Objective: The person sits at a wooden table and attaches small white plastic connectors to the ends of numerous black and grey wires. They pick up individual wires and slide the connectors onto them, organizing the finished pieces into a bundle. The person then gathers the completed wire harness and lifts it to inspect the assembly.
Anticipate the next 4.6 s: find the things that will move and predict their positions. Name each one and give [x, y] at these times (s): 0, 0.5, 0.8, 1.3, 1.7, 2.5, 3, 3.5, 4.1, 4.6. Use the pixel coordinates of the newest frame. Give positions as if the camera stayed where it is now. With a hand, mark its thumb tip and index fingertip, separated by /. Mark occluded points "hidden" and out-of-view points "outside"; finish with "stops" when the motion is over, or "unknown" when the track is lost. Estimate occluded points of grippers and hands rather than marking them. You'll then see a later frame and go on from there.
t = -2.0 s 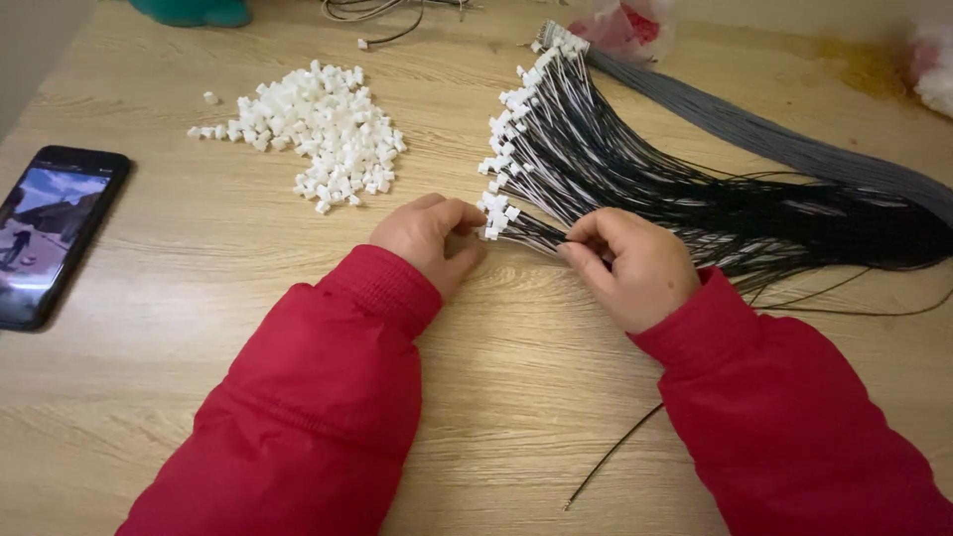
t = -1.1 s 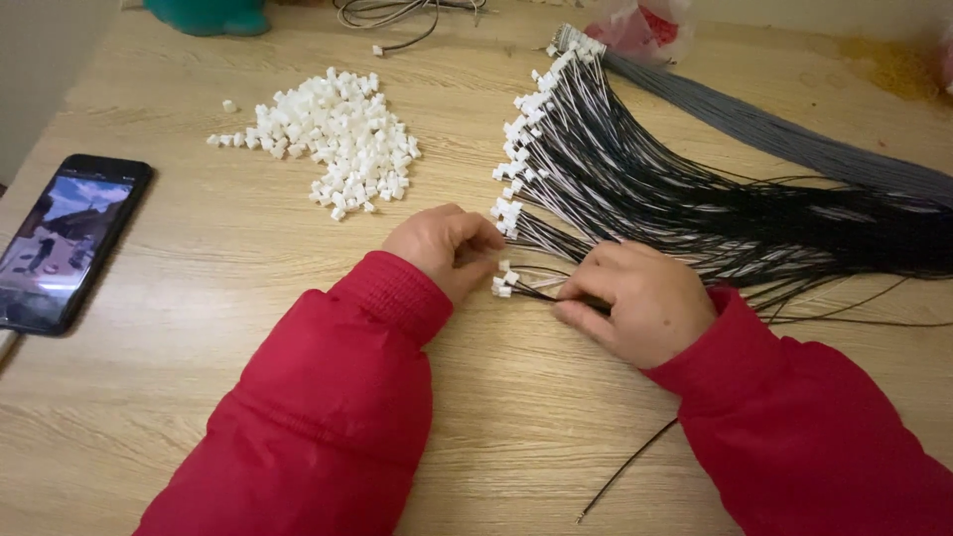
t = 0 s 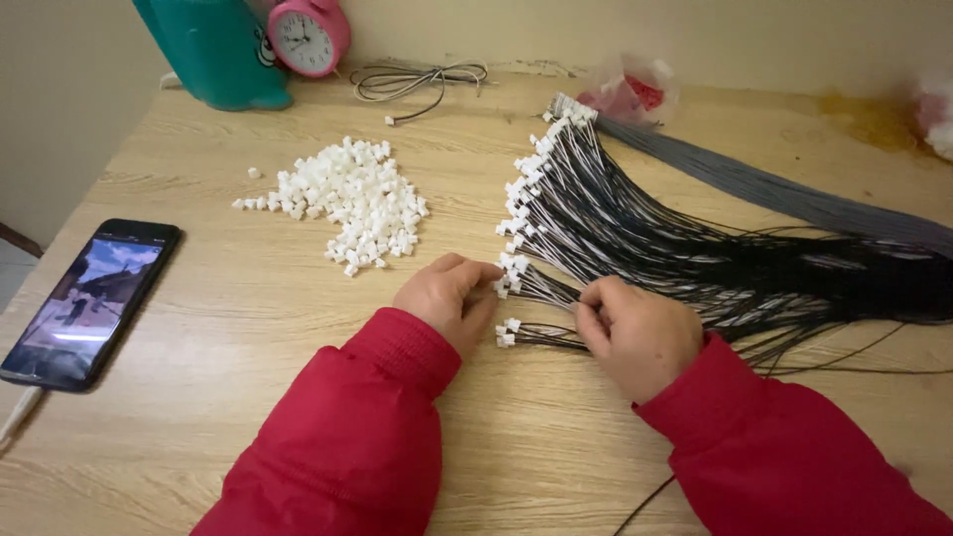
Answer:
bundle of black and white wires with white connectors: [679, 265] [679, 263] [684, 260] [690, 258] [689, 268] [687, 268] [691, 270] [705, 282] [701, 276] [696, 274]
left hand: [492, 302]/[497, 277] [492, 302]/[499, 280] [493, 305]/[498, 280] [489, 301]/[493, 267] [487, 301]/[491, 267] [482, 287]/[495, 271] [487, 290]/[496, 277] [488, 273]/[493, 248] [495, 265]/[501, 244] [489, 259]/[501, 251]
right hand: [582, 308]/[589, 307] [572, 321]/[574, 304] [579, 314]/[586, 312] [587, 319]/[591, 313] [574, 322]/[568, 303] [572, 333]/[565, 329] [591, 294]/[586, 279] [584, 298]/[591, 294] [593, 292]/[597, 290] [574, 306]/[580, 314]

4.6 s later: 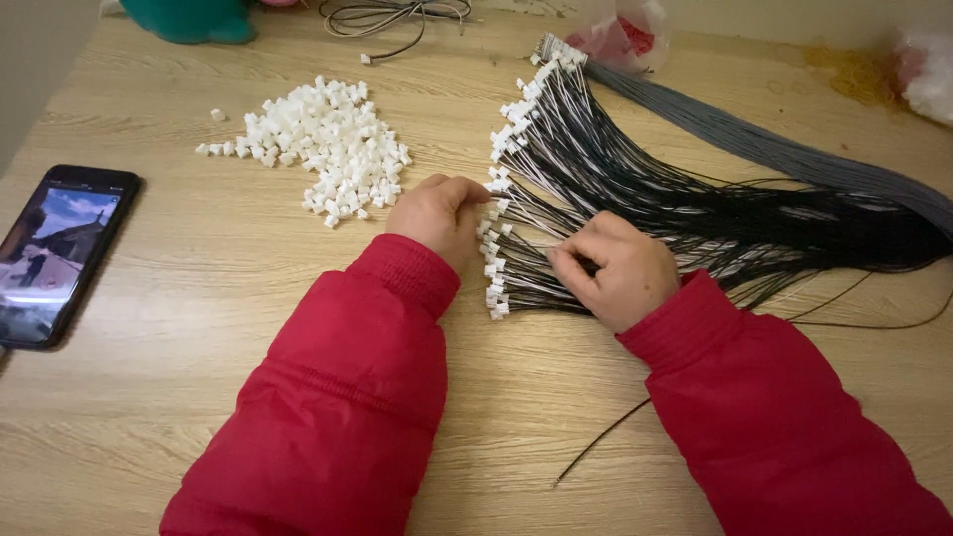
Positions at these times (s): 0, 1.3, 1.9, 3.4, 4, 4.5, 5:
left hand: [471, 206]/[483, 199] [472, 222]/[488, 224] [466, 222]/[489, 230] [482, 196]/[484, 186] [484, 188]/[483, 181] [475, 190]/[484, 186] [474, 189]/[484, 184]
right hand: [557, 251]/[562, 259] [561, 237]/[564, 235] [574, 229]/[577, 234] [564, 229]/[571, 230] [558, 222]/[566, 218] [569, 218]/[575, 225] [568, 219]/[575, 227]

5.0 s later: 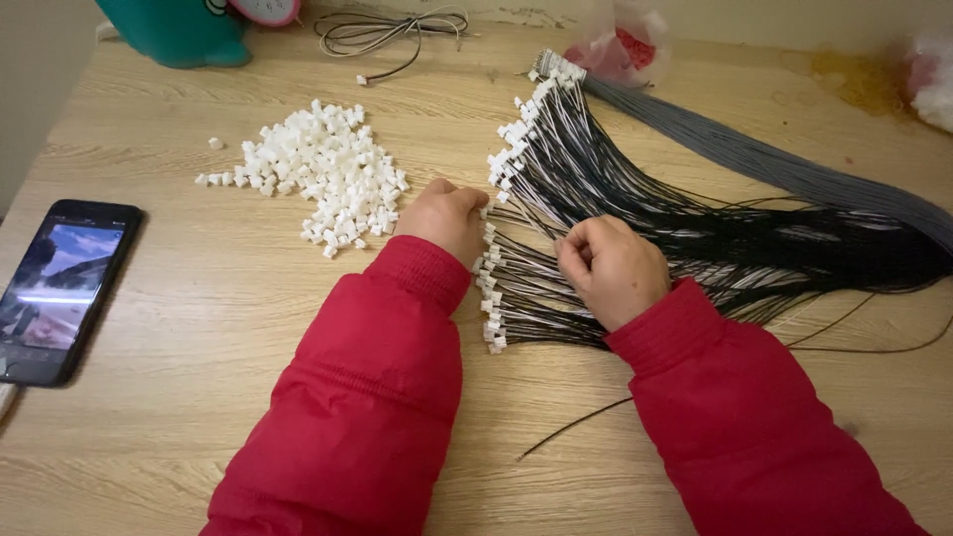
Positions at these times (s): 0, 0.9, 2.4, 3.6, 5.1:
left hand: [472, 210]/[482, 204] [473, 221]/[492, 212] [474, 195]/[481, 182] [476, 204]/[483, 201] [488, 193]/[480, 205]
right hand: [565, 246]/[573, 254] [565, 240]/[564, 224] [549, 248]/[560, 250] [560, 222]/[564, 215] [552, 230]/[556, 225]

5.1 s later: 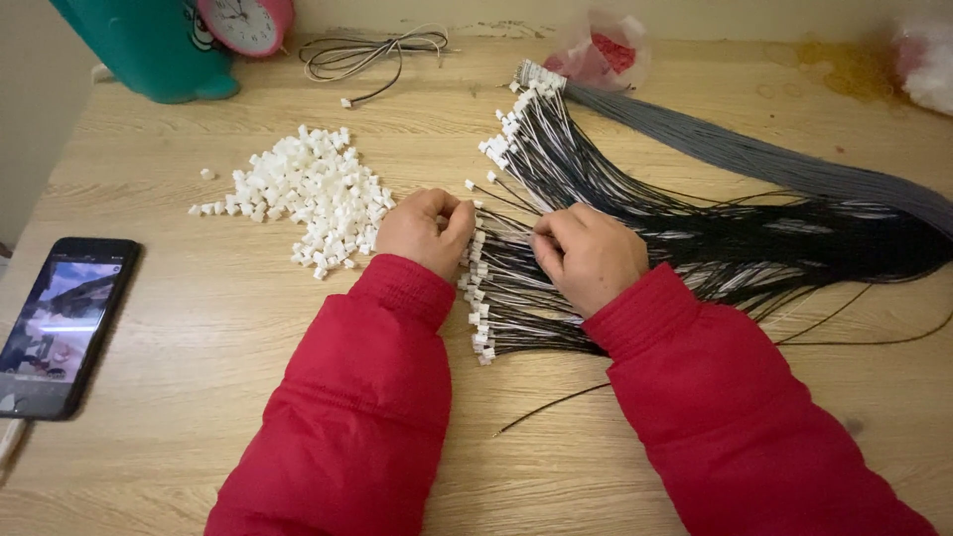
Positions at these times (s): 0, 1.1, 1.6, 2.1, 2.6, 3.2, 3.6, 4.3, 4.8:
left hand: [470, 207]/[465, 218] [466, 200]/[467, 218] [488, 197]/[494, 178] [479, 214]/[474, 156] [479, 220]/[479, 160] [479, 221]/[487, 178] [477, 219]/[484, 197] [477, 215]/[487, 179] [486, 204]/[482, 192]
right hand: [537, 239]/[541, 234] [535, 242]/[550, 217] [537, 230]/[546, 232] [543, 223]/[552, 217] [541, 231]/[546, 225] [536, 231]/[546, 225] [534, 229]/[549, 226] [559, 203]/[563, 198] [556, 197]/[564, 193]

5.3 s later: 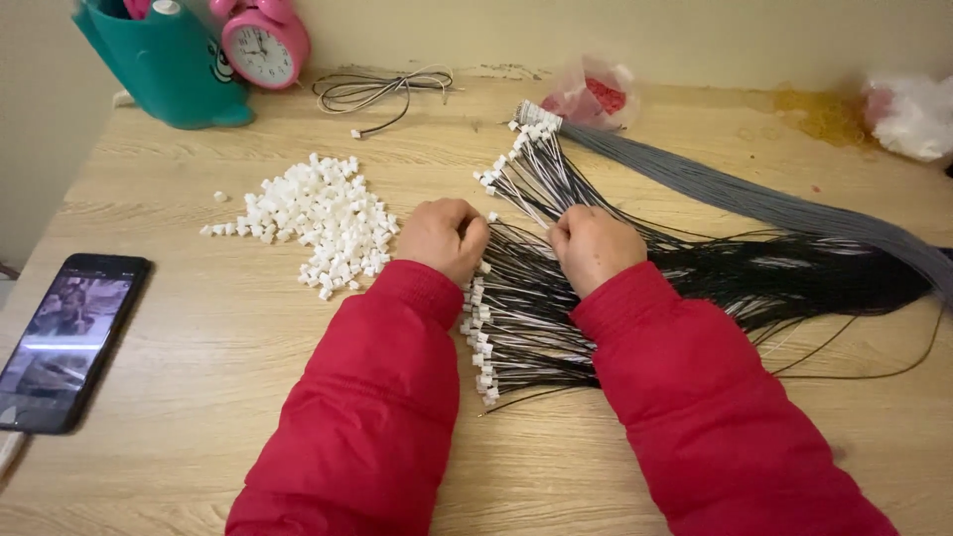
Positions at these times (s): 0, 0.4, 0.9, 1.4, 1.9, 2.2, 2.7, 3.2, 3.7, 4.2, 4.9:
left hand: [484, 224]/[483, 224] [485, 231]/[498, 193] [485, 232]/[490, 226] [492, 224]/[490, 225] [488, 231]/[490, 201] [492, 230]/[489, 209] [490, 231]/[489, 196] [490, 232]/[494, 202] stops
right hand: [556, 229]/[563, 230] [546, 244]/[557, 248] [568, 222]/[574, 214] [566, 227]/[574, 228] [544, 233]/[562, 241] [545, 231]/[555, 220] [544, 233]/[547, 232] [540, 234]/[545, 238] [539, 236]/[545, 218] [538, 237]/[543, 231] [538, 239]/[542, 236]

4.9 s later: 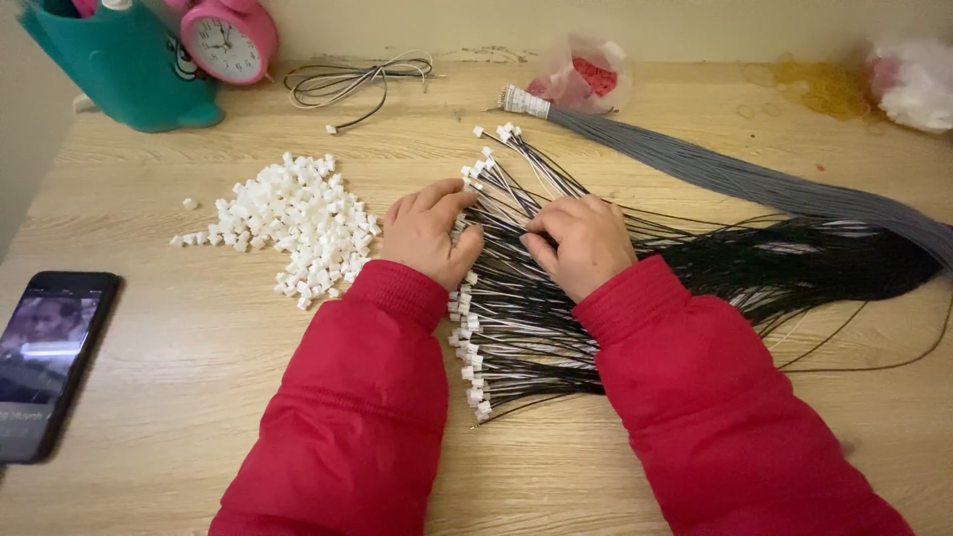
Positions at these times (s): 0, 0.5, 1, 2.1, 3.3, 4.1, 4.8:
bundle of black and white wires with white connectors: [667, 265] [670, 266] [670, 266] [678, 292] [698, 378] stops
left hand: [478, 231]/[475, 201] [478, 231]/[472, 192] [479, 231]/[473, 192] [465, 217]/[444, 176] [518, 508]/[515, 442] outside outside
right hand: [527, 234]/[531, 231] [525, 235]/[543, 215] [527, 236]/[540, 222] [535, 271]/[542, 243] [818, 473]/[804, 434] [850, 460]/[873, 460] outside

